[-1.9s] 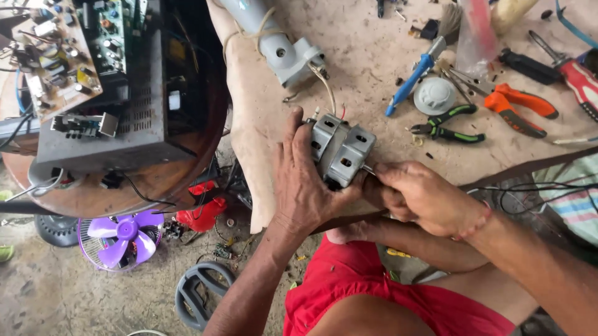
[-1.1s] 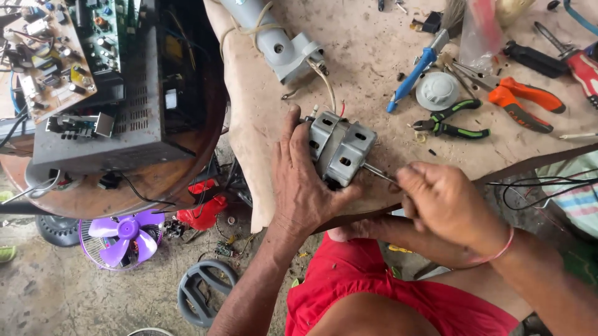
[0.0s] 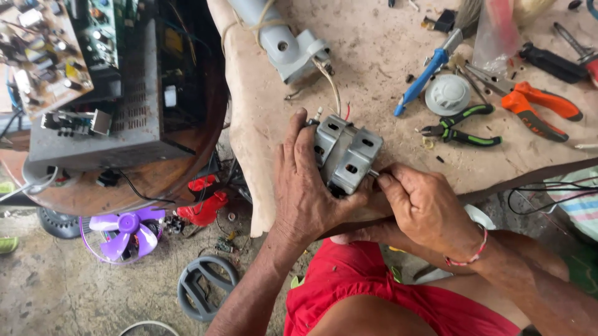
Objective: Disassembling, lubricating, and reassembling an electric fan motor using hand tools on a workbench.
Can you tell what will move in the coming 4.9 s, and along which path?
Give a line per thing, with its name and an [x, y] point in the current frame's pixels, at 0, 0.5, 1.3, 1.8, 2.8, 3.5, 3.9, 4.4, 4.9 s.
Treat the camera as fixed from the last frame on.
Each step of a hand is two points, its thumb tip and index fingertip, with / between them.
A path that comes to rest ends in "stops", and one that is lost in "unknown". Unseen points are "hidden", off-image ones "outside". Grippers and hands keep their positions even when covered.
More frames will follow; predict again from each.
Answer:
motor rear housing with copper stator: [328, 143] [323, 143] [320, 146] [319, 160] [330, 165] [337, 161] [335, 158] [325, 157] [327, 155]
motor front housing with rotor and shaft: [358, 162] [352, 159] [352, 159] [356, 164] [364, 162] [385, 165] [403, 172] [466, 163] [476, 156]
left hand: [367, 188]/[313, 128] [365, 186]/[308, 127] [361, 189]/[309, 129] [325, 196]/[331, 121] [332, 186]/[363, 122] [328, 191]/[356, 116] [326, 191]/[351, 116] [317, 191]/[341, 123] [362, 183]/[354, 115]
right hand: [357, 216]/[377, 188] [415, 184]/[415, 216] [406, 190]/[408, 182] [346, 219]/[378, 129] [346, 197]/[374, 124] [368, 207]/[401, 129] [392, 212]/[422, 132] [455, 210]/[478, 119] [476, 203]/[494, 115]

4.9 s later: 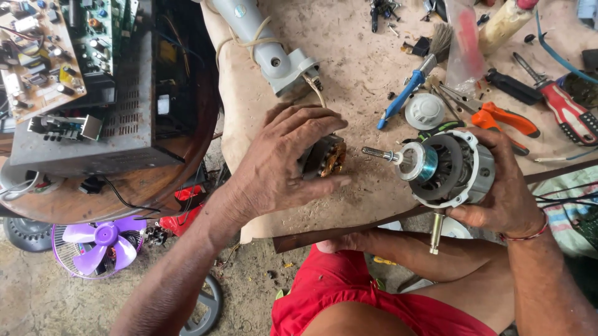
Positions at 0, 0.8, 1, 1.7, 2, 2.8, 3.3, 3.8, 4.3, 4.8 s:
motor rear housing with copper stator: [322, 157] hidden hidden [327, 167] [327, 167] [327, 167] [327, 167] [328, 157] [319, 155] [310, 153]
motor front housing with rotor and shaft: [452, 169] [458, 172] [459, 173] [457, 170] [460, 161] [446, 172] [426, 197] [409, 198] [375, 193] [362, 192]
left hand: [351, 187]/[345, 126] [386, 164]/[392, 155] [386, 167]/[392, 155] [380, 137]/[382, 135] [381, 115]/[382, 115] [351, 51]/[348, 66] [327, 198]/[282, 115] [325, 184]/[302, 119] [312, 184]/[299, 119] [315, 181]/[298, 118]
right hand: [453, 212]/[467, 133] [448, 215]/[473, 135] [448, 218]/[473, 136] [440, 208]/[481, 135] [443, 198]/[481, 134] [431, 208]/[468, 142] [414, 237]/[448, 162] [392, 232]/[431, 161] [362, 229]/[394, 159] [354, 224]/[382, 158]

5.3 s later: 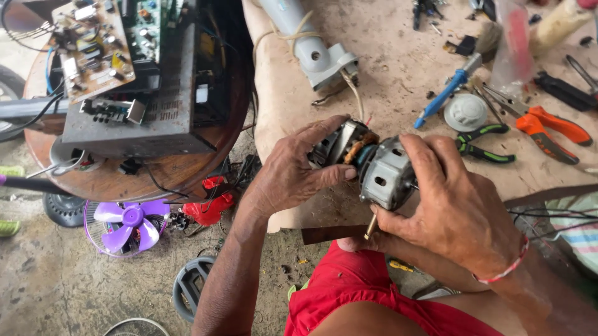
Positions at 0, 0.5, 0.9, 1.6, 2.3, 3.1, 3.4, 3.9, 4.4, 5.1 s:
motor rear housing with copper stator: [343, 147] [335, 148] [335, 146] [338, 147] [353, 154] [358, 154] [362, 153] hidden hidden hidden
motor front housing with rotor and shaft: [387, 174] [378, 171] [371, 164] [369, 164] [374, 161] [373, 165] [375, 164] [334, 125] [338, 139] [350, 144]
orange-handled long-nose pliers: [535, 124] [535, 124] [535, 124] [535, 124] [535, 124] [535, 124] [535, 124] [539, 116] [459, 153] [414, 160]
left hand: [354, 171]/[343, 117] [340, 165]/[344, 116] [333, 159]/[348, 119] [335, 164]/[349, 122] [374, 190]/[349, 126] [379, 187]/[347, 125] [384, 190]/[354, 123] [306, 127]/[320, 111] [321, 146]/[320, 112] [335, 147]/[329, 110]
right hand: [378, 209]/[404, 135] [368, 203]/[393, 136] [358, 201]/[387, 130] [358, 204]/[383, 132] [402, 203]/[421, 174] [363, 254]/[425, 197] [411, 178]/[426, 222] [528, 142]/[553, 107] [449, 199]/[484, 141] [422, 178]/[441, 126]

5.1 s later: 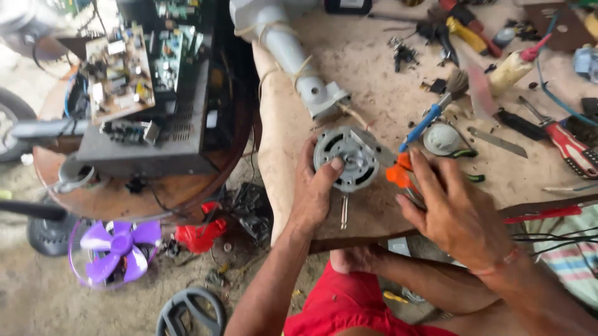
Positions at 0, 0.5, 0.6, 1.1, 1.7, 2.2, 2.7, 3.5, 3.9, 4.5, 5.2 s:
motor rear housing with copper stator: hidden [323, 145] [321, 144] [326, 148] [331, 152] [352, 156] [356, 164] [352, 162] [352, 162] [355, 164] [355, 168]
motor front housing with rotor and shaft: [347, 160] [350, 156] [350, 155] [355, 158] [360, 165] [381, 175] [387, 185] [378, 183] [378, 185] [380, 187] [381, 190]
orange-handled long-nose pliers: [402, 173] [419, 146] stops
left hand: [334, 160]/[328, 132] [350, 170]/[310, 129] [351, 169]/[309, 128] [362, 176]/[309, 132] [369, 182]/[314, 137] [388, 201]/[333, 148] [394, 210]/[324, 163] [381, 201]/[327, 150] [383, 207]/[328, 152] [386, 212]/[330, 154] [392, 217]/[333, 157]
right hand: [409, 190]/[423, 144] [416, 164]/[416, 173] [416, 170]/[410, 199] [402, 178]/[413, 177] [410, 180]/[403, 179] [405, 192]/[412, 197] [410, 192]/[422, 224] [406, 206]/[410, 218] [407, 216]/[414, 211] [414, 228]/[435, 216] [427, 220]/[424, 211]

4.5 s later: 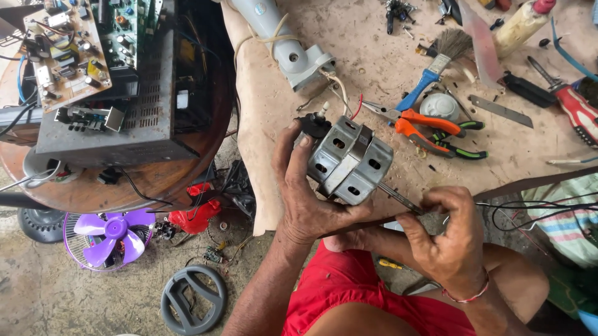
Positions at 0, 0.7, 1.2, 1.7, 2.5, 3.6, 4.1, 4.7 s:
motor rear housing with copper stator: [335, 151] [334, 156] [336, 156] [342, 155] stops
motor front housing with rotor and shaft: [364, 174] [366, 177] [367, 177] [372, 177] [377, 172] [373, 167] stops
orange-handled long-nose pliers: [411, 124] [411, 124] [411, 124] [411, 124] [411, 124] [411, 124] [416, 122] [418, 108]
left hand: [370, 202]/[305, 142] [377, 208]/[308, 145] [377, 210]/[310, 146] [384, 209]/[316, 146] [382, 206]/[332, 138] [376, 189]/[341, 133] [377, 187]/[338, 129] [380, 190]/[341, 135]
right hand: [403, 214]/[425, 201] [417, 206]/[413, 196] [412, 217]/[419, 215] [423, 201]/[415, 237] [412, 204]/[412, 223] [461, 192]/[442, 195] [446, 124]/[450, 102] [437, 109]/[430, 94]

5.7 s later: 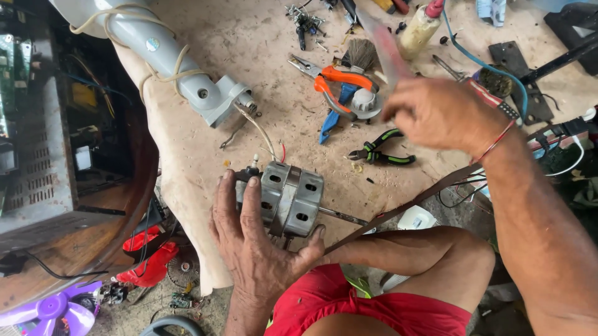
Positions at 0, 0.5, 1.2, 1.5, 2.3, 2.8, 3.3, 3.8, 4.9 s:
small dark screw: hidden hidden [362, 214] [356, 250] [309, 281] [290, 276] [285, 273] [299, 268] [293, 238]
left hand: [321, 230]/[252, 182] [316, 273]/[230, 221] [322, 263]/[306, 243] [349, 269]/[343, 250] [302, 302]/[294, 285] [277, 296]/[274, 279] [267, 292]/[272, 275] [265, 275]/[265, 265] [261, 235]/[259, 228]
right hand: [397, 109]/[379, 114] [364, 123]/[377, 114] [370, 218]/[376, 206] [366, 246]/[372, 237] [329, 280]/[328, 274] [314, 277]/[311, 270] [304, 277]/[302, 268] [305, 271]/[302, 273] [301, 240]/[298, 235]

